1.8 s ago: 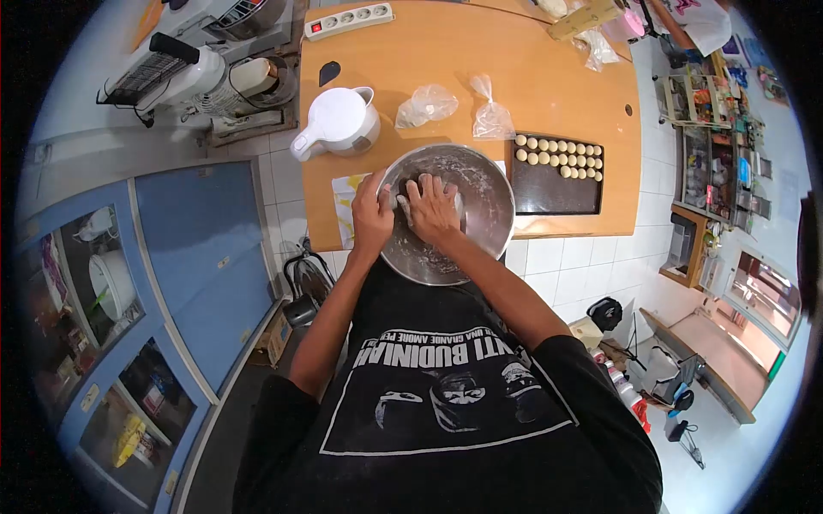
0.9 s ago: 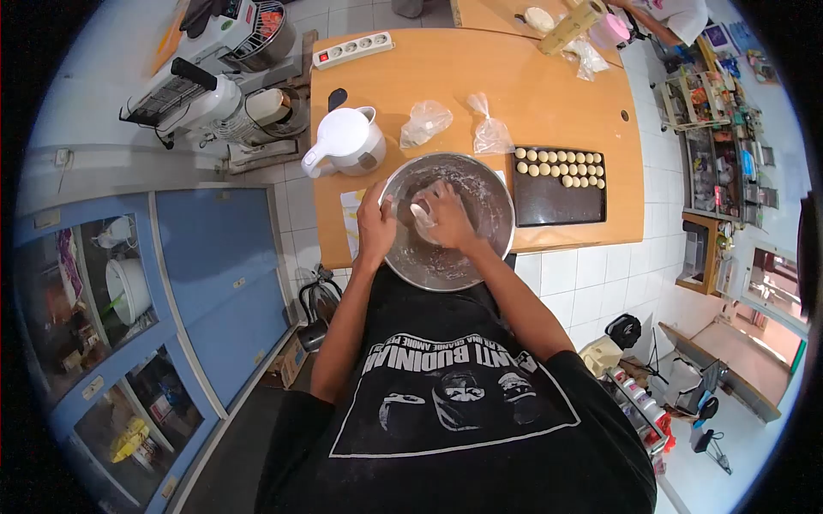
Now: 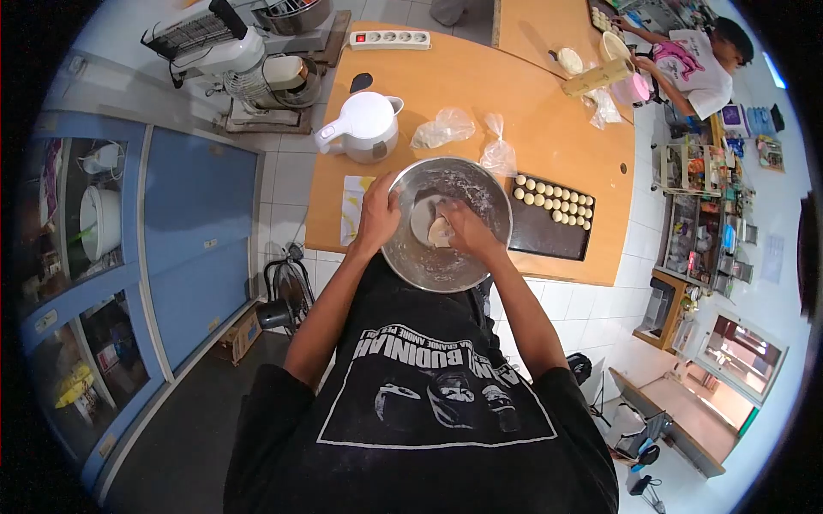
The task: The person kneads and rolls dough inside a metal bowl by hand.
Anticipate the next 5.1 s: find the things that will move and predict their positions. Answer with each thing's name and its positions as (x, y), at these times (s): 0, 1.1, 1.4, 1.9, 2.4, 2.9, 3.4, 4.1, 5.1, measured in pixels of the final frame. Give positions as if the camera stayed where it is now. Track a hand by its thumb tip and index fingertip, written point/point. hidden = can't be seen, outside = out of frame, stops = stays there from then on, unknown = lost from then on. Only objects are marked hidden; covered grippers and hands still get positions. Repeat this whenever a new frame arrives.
lump of pale dough: (440, 233) (437, 223) hidden hidden hidden (435, 236) (443, 232) (428, 229) (444, 210)
right hand: (449, 238)/(436, 208) (421, 230)/(423, 219) (419, 226)/(422, 212) (417, 218)/(418, 201) (414, 199)/(422, 199) (438, 213)/(438, 203) (446, 246)/(437, 219) (439, 242)/(430, 215) (448, 222)/(447, 193)

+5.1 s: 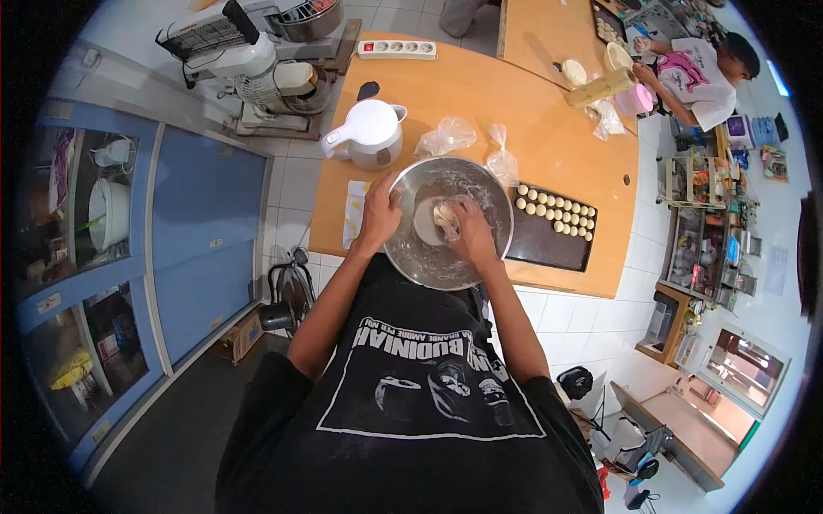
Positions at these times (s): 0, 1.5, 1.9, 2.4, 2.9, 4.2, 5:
lump of pale dough: (444, 216) hidden hidden (424, 205) (423, 204) (447, 217) (440, 231)
right hand: (448, 228)/(447, 200) (409, 233)/(425, 211) (401, 226)/(415, 206) (400, 218)/(411, 206) (405, 215)/(414, 207) (453, 227)/(451, 207) (445, 246)/(445, 225)

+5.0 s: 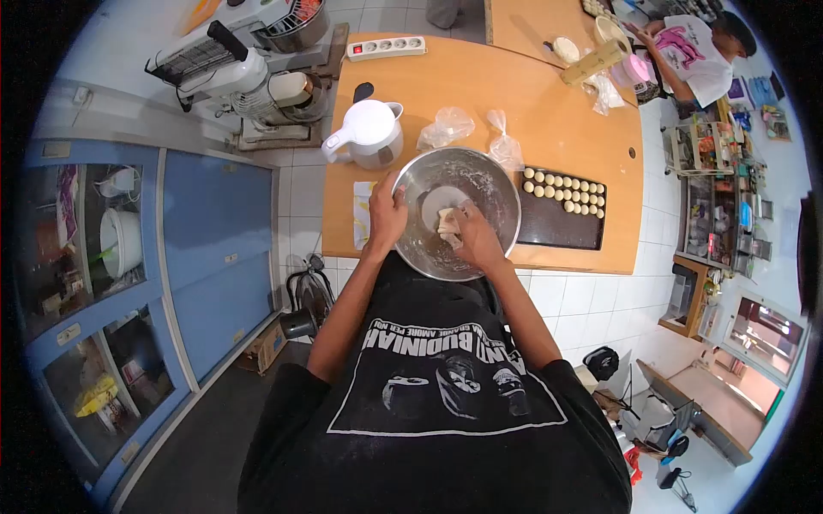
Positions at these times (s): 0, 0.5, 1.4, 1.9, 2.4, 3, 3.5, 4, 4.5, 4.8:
lump of pale dough: (449, 222) (447, 216) (438, 203) (433, 197) (433, 197) (439, 208) (444, 216) (454, 231) stops
right hand: (455, 237)/(453, 216) (458, 231)/(452, 203) (435, 215)/(437, 194) (419, 199)/(429, 193) (422, 191)/(432, 195) (425, 185)/(430, 194) (443, 215)/(441, 198) (465, 235)/(455, 217) (461, 228)/(453, 208) (463, 228)/(451, 211)

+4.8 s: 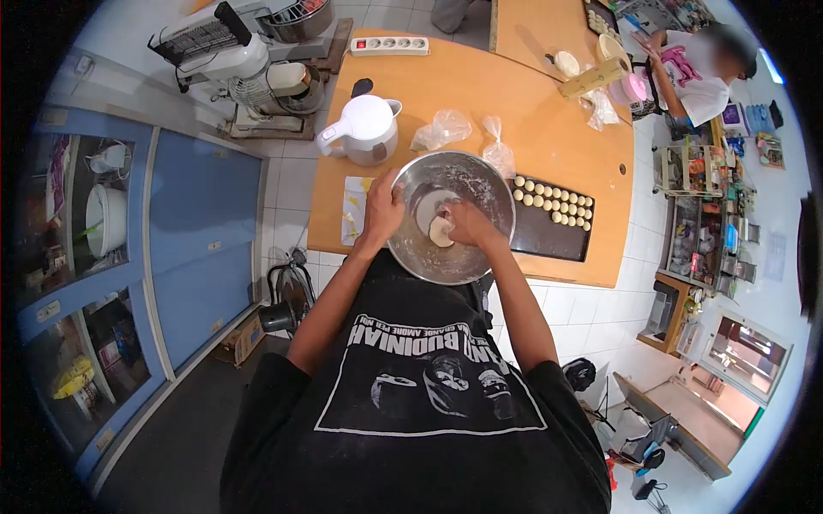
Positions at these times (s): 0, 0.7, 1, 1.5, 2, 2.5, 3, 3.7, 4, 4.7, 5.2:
right hand: (452, 230)/(441, 213) (436, 225)/(440, 218) (418, 225)/(427, 227) (412, 225)/(417, 210) (409, 211)/(420, 196) (428, 197)/(434, 194) (433, 232)/(430, 215) (462, 231)/(454, 208) (461, 232)/(456, 207) (433, 226)/(435, 213) (421, 222)/(432, 208)

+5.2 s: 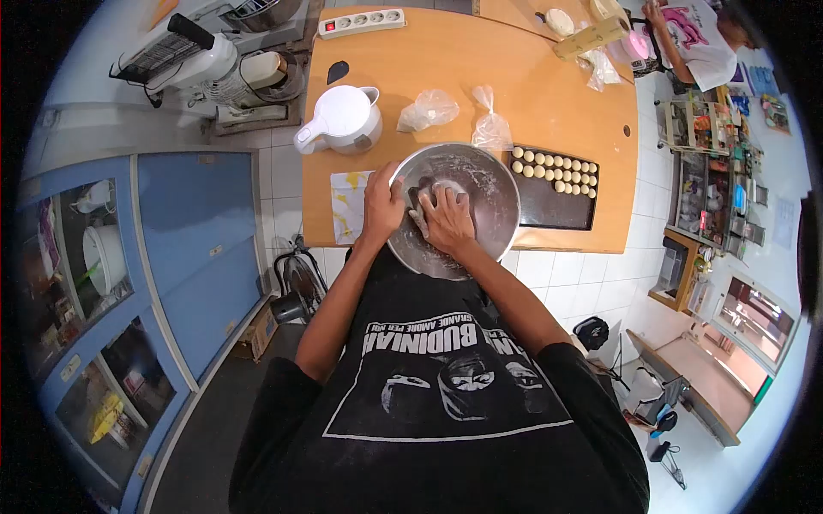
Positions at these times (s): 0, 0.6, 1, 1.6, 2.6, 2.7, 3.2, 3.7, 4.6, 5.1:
large metal mixing bowl: (453, 211) (455, 209) (453, 212) (452, 212) (448, 203) (447, 202) (448, 204) (449, 203) (450, 203) (474, 215)
lump of pale dough: hidden hidden hidden (447, 230) (444, 213) (444, 218) hidden hidden hidden hidden
left hand: (397, 179)/(397, 161) (399, 179)/(402, 159) (397, 180)/(398, 163) (397, 181)/(395, 162) (388, 177)/(386, 158) (389, 178)/(387, 159) (391, 178)/(391, 160) (392, 176)/(392, 159) (391, 173)/(388, 155) (423, 181)/(428, 159)
right hand: (415, 214)/(425, 196) (415, 207)/(423, 186) (427, 190)/(441, 176) (449, 238)/(439, 218) (450, 213)/(446, 193) (445, 206)/(446, 191) (418, 214)/(424, 198) (413, 209)/(419, 193) (426, 178)/(437, 173) (436, 197)/(444, 191)

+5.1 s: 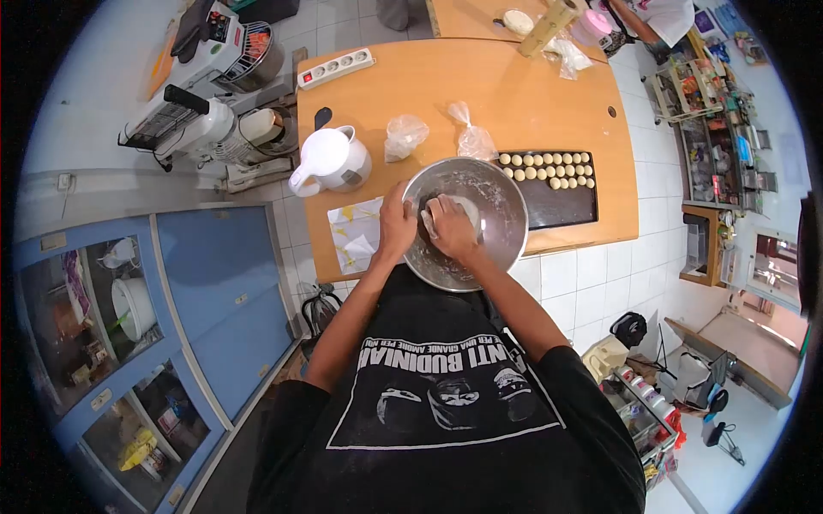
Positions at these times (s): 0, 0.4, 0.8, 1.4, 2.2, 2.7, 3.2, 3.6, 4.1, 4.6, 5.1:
right hand: (424, 215)/(432, 208) (424, 206)/(436, 201) (426, 199)/(438, 198) (452, 200)/(448, 203) (476, 230)/(467, 209) (480, 234)/(471, 213) (469, 249)/(463, 222) (456, 222)/(470, 221) (441, 223)/(445, 210) (436, 225)/(437, 210) (430, 225)/(429, 214)

